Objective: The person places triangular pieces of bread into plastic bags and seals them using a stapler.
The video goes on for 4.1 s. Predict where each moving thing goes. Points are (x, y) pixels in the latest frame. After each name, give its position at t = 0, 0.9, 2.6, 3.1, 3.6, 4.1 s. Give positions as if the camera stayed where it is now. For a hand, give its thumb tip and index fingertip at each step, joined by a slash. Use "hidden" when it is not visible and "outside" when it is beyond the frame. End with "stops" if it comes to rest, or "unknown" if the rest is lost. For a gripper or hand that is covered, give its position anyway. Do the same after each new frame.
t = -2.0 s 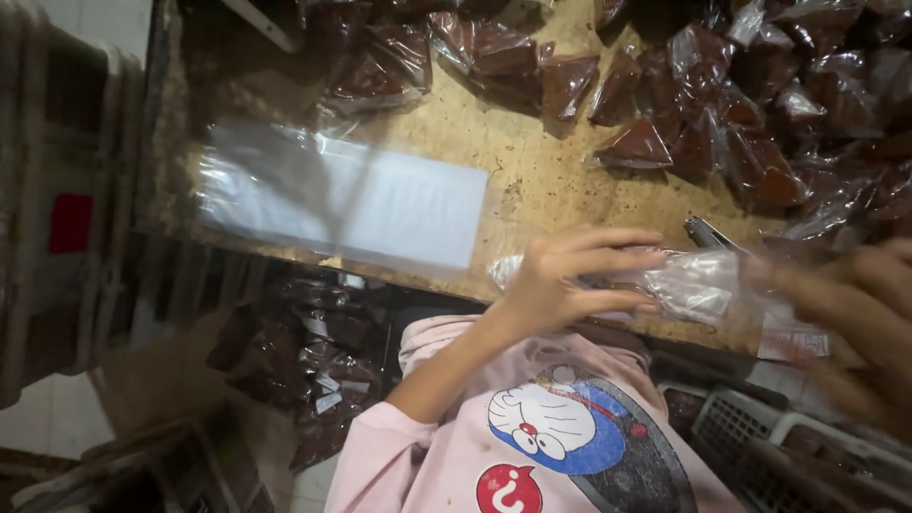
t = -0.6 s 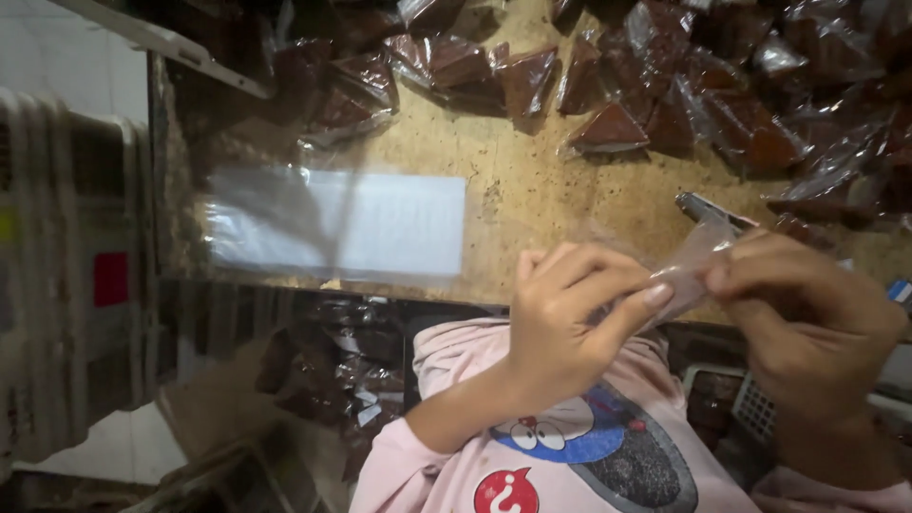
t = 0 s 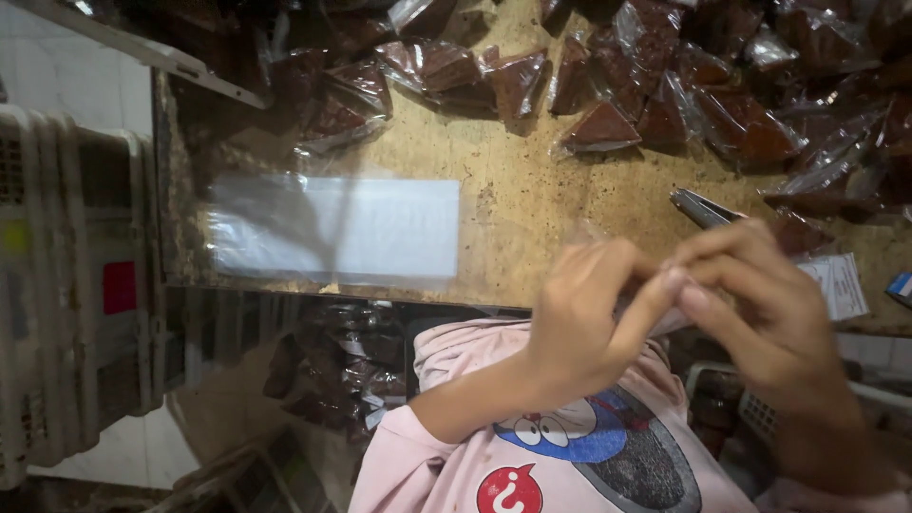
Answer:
filled clear bag of bread: (648, 296) (629, 260) (267, 325) hidden hidden hidden
small metal and pink stapler: (704, 209) (743, 230) (689, 211) (701, 254) (712, 292) (712, 292)
left hand: (676, 279)/(657, 284) (659, 271)/(659, 271) (333, 324)/(206, 328) (528, 255)/(497, 211) (531, 262)/(502, 221) (527, 265)/(501, 225)
right hand: (684, 291)/(668, 287) (787, 188)/(749, 203) (667, 204)/(686, 205) (694, 210)/(726, 208) unknown

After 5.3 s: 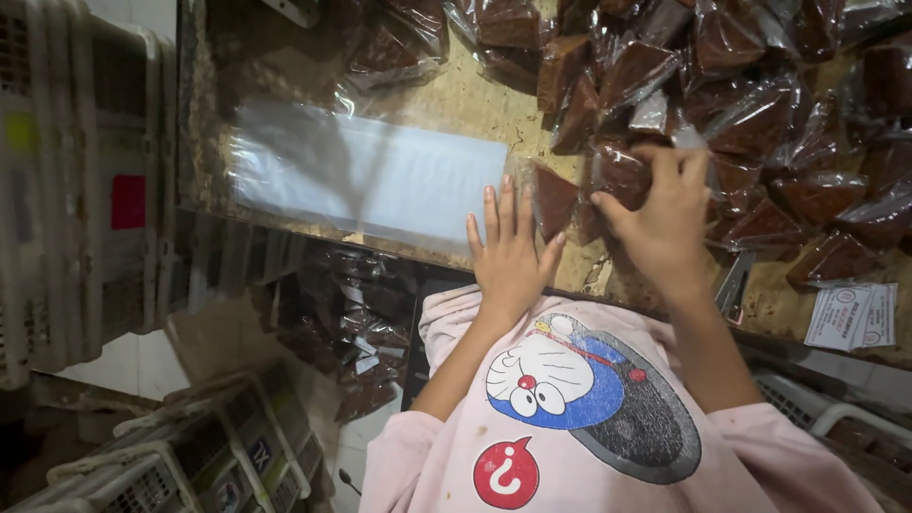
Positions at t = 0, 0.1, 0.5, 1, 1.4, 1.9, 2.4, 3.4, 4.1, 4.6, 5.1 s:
clear plastic bag: (373, 175) (373, 175) (373, 175) (373, 175) (373, 175) (373, 175) (401, 172) (414, 174) (450, 173) (444, 178) (458, 178)
wrapped triangular brown bread: (553, 197) (553, 197) (556, 201) (540, 201) (525, 216) (614, 202) (595, 213) (608, 226) (565, 215) (552, 219) (535, 211)
wrapped triangular brown bread: (621, 174) (616, 184) (713, 239) stops
left hand: (566, 237)/(529, 188) (569, 236)/(530, 185) (551, 243)/(534, 189) (544, 241)/(524, 197) (545, 244)/(520, 202) (549, 242)/(534, 188) (548, 218)/(513, 209) (533, 207)/(514, 212) (535, 239)/(528, 235) (541, 248)/(534, 246) (564, 260)/(558, 253)
right hand: (598, 206)/(642, 147) (594, 206)/(625, 171) (540, 226)/(565, 194) (520, 205)/(554, 193) (502, 225)/(538, 202) (595, 220)/(611, 196) (574, 231)/(594, 162) (584, 240)/(633, 180) (566, 237)/(560, 207) (556, 231)/(562, 211) (564, 222)/(552, 199)

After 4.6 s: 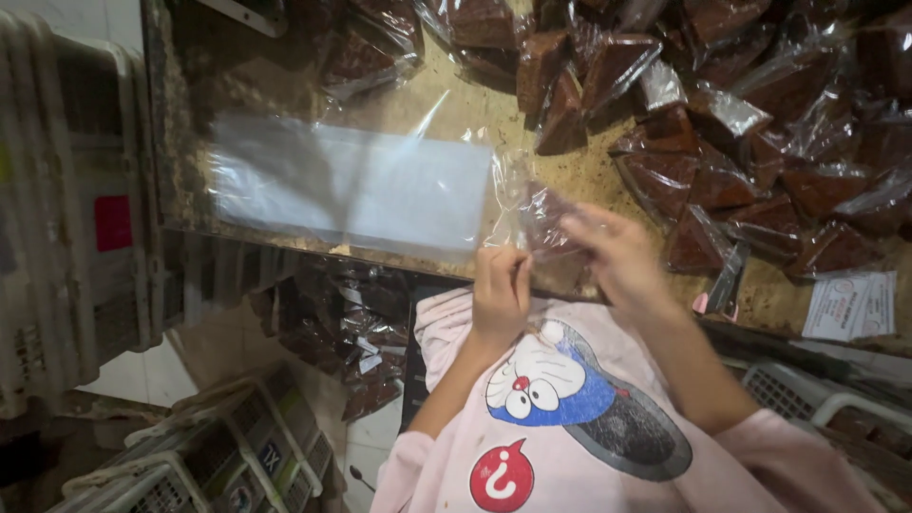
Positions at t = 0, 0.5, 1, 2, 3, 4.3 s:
clear plastic bag: (435, 185) (449, 186) (467, 190) (463, 195) (475, 203) (461, 195)
wrapped triangular brown bread: (547, 222) (530, 214) (560, 227) (522, 218) (540, 215) (498, 199)
wrapped triangular brown bread: (560, 114) (560, 114) (578, 107) (550, 240) (555, 241) (518, 217)
wrapped triangular brown bread: (656, 181) (656, 181) (638, 195) (612, 206) (591, 258) (542, 232)
left hand: (535, 254)/(529, 252) (559, 266)/(552, 259) (584, 141)/(551, 119) (579, 249)/(548, 195) (601, 298)/(580, 214) (530, 255)/(530, 203)
right hand: (550, 237)/(556, 214) (558, 228)/(545, 203) (621, 209)/(656, 170) (596, 229)/(636, 185) (567, 264)/(585, 221) (555, 243)/(540, 219)

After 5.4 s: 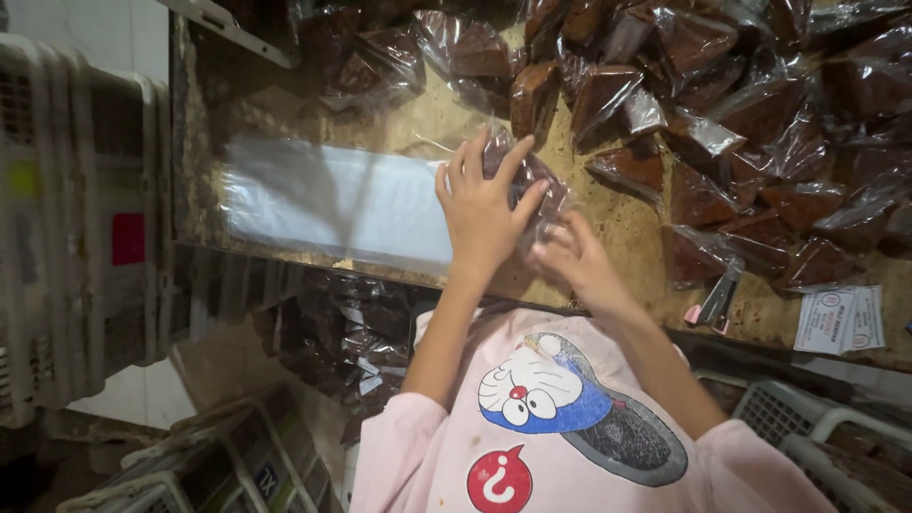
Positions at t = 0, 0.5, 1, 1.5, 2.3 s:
clear plastic bag: (499, 185) (505, 208) (505, 208) (494, 174) (505, 183)
wrapped triangular brown bread: (499, 154) (472, 169) (472, 169) (472, 169) (471, 160)
wrapped triangular brown bread: (522, 174) (513, 172) (505, 170) (497, 169) (502, 176)
wrapped triangular brown bread: (542, 197) (533, 208) (529, 192) (525, 177) (529, 181)
wrapped triangular brown bread: (533, 97) (543, 83) (556, 158) (547, 264) hidden
wrapped triangular brown bread: (630, 170) (645, 172) (621, 199) (613, 207) (574, 228)
left hand: (546, 185)/(528, 145) (544, 110)/(525, 73) (550, 179)/(539, 149) (556, 249)/(557, 188) (567, 257)/(563, 254)
right hand: (536, 254)/(546, 221) (593, 184)/(610, 173) (591, 206)/(608, 181) (577, 230)/(636, 171) (586, 237)/(586, 217)

